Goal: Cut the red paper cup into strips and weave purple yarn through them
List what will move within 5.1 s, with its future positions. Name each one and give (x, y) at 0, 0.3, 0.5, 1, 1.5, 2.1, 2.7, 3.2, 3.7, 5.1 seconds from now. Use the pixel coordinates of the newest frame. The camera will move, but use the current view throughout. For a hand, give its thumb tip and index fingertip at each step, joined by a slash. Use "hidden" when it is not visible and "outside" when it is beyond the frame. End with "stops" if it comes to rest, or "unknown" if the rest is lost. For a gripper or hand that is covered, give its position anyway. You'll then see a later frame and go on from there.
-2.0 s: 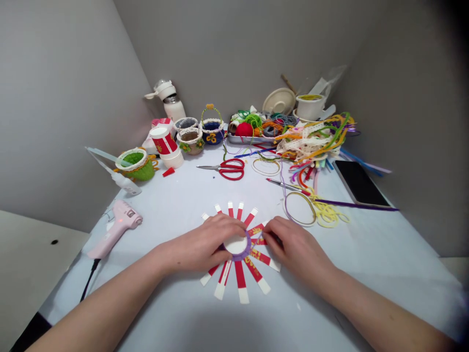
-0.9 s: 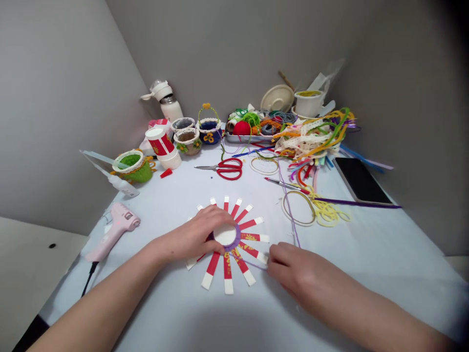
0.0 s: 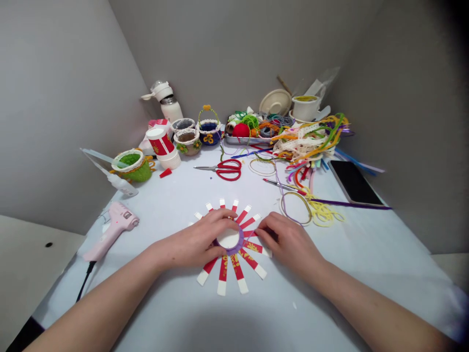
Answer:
red and white paper cup cut into strips: (229, 240) (231, 237) (230, 237) (226, 242) (232, 252) (233, 240) (229, 245) (227, 246) (236, 247) (230, 243)
purple yarn: (254, 232) (253, 233) (255, 232) (261, 269) (255, 234) (254, 232) (256, 261) (258, 274) (253, 236) (259, 246)
left hand: (226, 248)/(242, 236) (235, 248)/(241, 230) (230, 246)/(239, 230) (223, 244)/(237, 242) (222, 251)/(243, 255) (237, 249)/(241, 232) (223, 243)/(241, 237) (223, 244)/(239, 246) (226, 249)/(247, 251) (229, 244)/(240, 248)
right hand: (261, 229)/(262, 237) (261, 228)/(262, 236) (265, 229)/(260, 235) (279, 270)/(276, 285) (266, 232)/(262, 239) (262, 230)/(261, 236) (272, 258)/(262, 269) (276, 274)/(276, 290) (261, 232)/(262, 241) (269, 243)/(267, 251)

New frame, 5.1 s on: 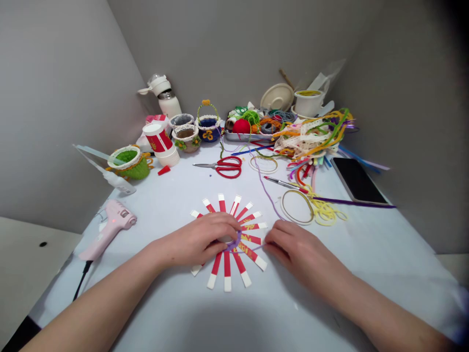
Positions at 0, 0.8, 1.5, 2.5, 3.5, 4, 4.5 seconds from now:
red and white paper cup cut into strips: (229, 242) (232, 235) (238, 243) (241, 246) (247, 230) stops
purple yarn: (259, 245) (255, 228) (263, 250) (276, 254) (261, 225) stops
left hand: (229, 244)/(240, 247) (222, 242)/(246, 229) (228, 249)/(252, 241) (241, 251)/(252, 246) (244, 235)/(247, 220) (245, 236)/(243, 217) (244, 237)/(242, 217)
right hand: (270, 242)/(268, 250) (263, 226)/(264, 233) (275, 248)/(273, 260) (292, 251)/(285, 259) (270, 227)/(265, 227) stops

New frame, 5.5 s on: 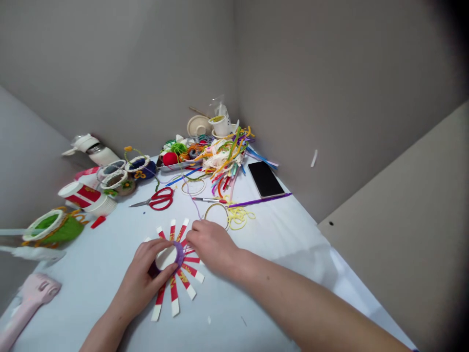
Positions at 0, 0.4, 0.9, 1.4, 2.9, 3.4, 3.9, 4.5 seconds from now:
red and white paper cup cut into strips: (168, 257) (164, 258) (167, 269) (171, 265) (172, 264) (162, 269) (162, 272) (167, 272)
purple yarn: (182, 247) (180, 247) (190, 271) (200, 294) (195, 246) (192, 261) (193, 289) (189, 253)
left hand: (174, 264)/(172, 246) (168, 264)/(171, 247) (170, 272)/(175, 255) (173, 273)/(178, 259) (174, 273)/(179, 260) (158, 279)/(173, 264) (151, 283)/(172, 268) (153, 287)/(175, 275)
right hand: (191, 242)/(192, 246) (188, 249)/(187, 253) (205, 266)/(202, 276) (211, 293)/(210, 300) (200, 243)/(203, 244) (201, 254)/(198, 259) (205, 286)/(204, 298) (199, 249)/(199, 256)

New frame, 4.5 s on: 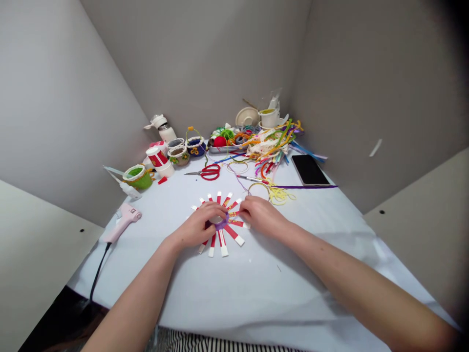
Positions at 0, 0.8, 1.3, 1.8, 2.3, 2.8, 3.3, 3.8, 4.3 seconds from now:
red and white paper cup cut into strips: (220, 220) (219, 215) (215, 213) (214, 216) (214, 216) (217, 215) (219, 215) (210, 214) (210, 214)
purple yarn: (235, 213) (236, 211) (236, 216) (238, 234) (241, 226) (234, 206) (234, 208) (227, 228) (232, 222)
left hand: (210, 226)/(228, 222) (223, 222)/(226, 208) (215, 219)/(223, 208) (209, 221)/(220, 213) (210, 221)/(221, 214) (209, 220)/(221, 213) (222, 221)/(223, 207) (207, 217)/(216, 212) (207, 218)/(216, 212)
right hand: (244, 212)/(243, 217) (242, 210)/(241, 214) (246, 215)/(241, 220) (249, 236)/(246, 246) (251, 225)/(250, 235) (239, 207)/(240, 212) (241, 208)/(241, 213) (239, 227)/(235, 235) (241, 221)/(243, 228)

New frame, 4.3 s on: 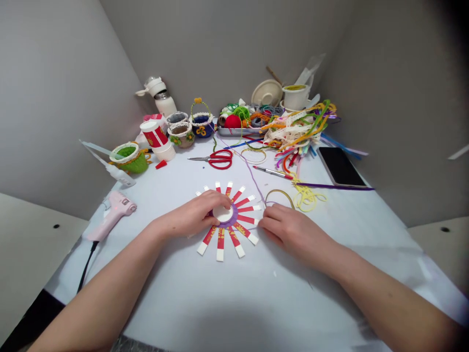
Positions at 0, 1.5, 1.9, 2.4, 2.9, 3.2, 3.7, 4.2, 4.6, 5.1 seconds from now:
red and white paper cup cut into strips: (224, 214) (230, 225) (228, 220) (227, 216) (222, 219) (222, 220) (224, 221) (227, 214) (228, 220) (222, 221)
purple yarn: (254, 228) (265, 208) (248, 211) (247, 210) (250, 232) (253, 247) (245, 207) (244, 207) (248, 209) (248, 241)
left hand: (221, 219)/(232, 213) (231, 229)/(240, 224) (229, 226)/(239, 219) (221, 220)/(239, 215) (218, 220)/(232, 225) (216, 220)/(232, 225) (218, 223)/(233, 230) (231, 221)/(235, 206) (232, 224)/(231, 216) (219, 222)/(233, 221)
right hand: (263, 225)/(264, 233) (277, 179)/(274, 179) (251, 220)/(251, 215) (251, 209)/(254, 216) unknown

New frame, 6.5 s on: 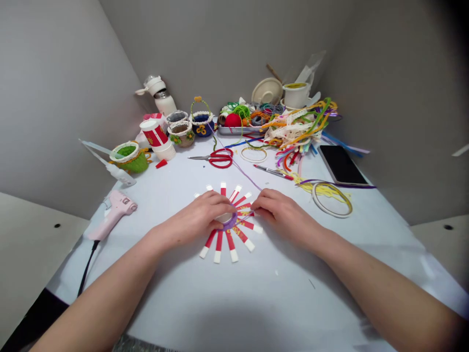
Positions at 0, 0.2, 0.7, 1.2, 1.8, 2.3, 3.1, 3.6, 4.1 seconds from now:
purple yarn: (248, 210) (247, 230) (254, 230) (248, 212) (247, 211) (247, 245) (245, 215) (248, 221) (247, 251)
left hand: (224, 222)/(238, 215) (217, 215)/(235, 216) (217, 213)/(234, 216) (226, 225)/(240, 224) (220, 218)/(235, 214) (213, 213)/(233, 215) (227, 227)/(237, 222) (220, 219)/(235, 220) (218, 216)/(233, 220)
right hand: (257, 209)/(251, 214) (261, 226)/(256, 234) (266, 231)/(267, 240) (252, 209)/(252, 214) (260, 212)/(251, 217) (263, 249)/(265, 260) (252, 213)/(254, 220) (258, 219)/(251, 223) (261, 254)/(264, 265)

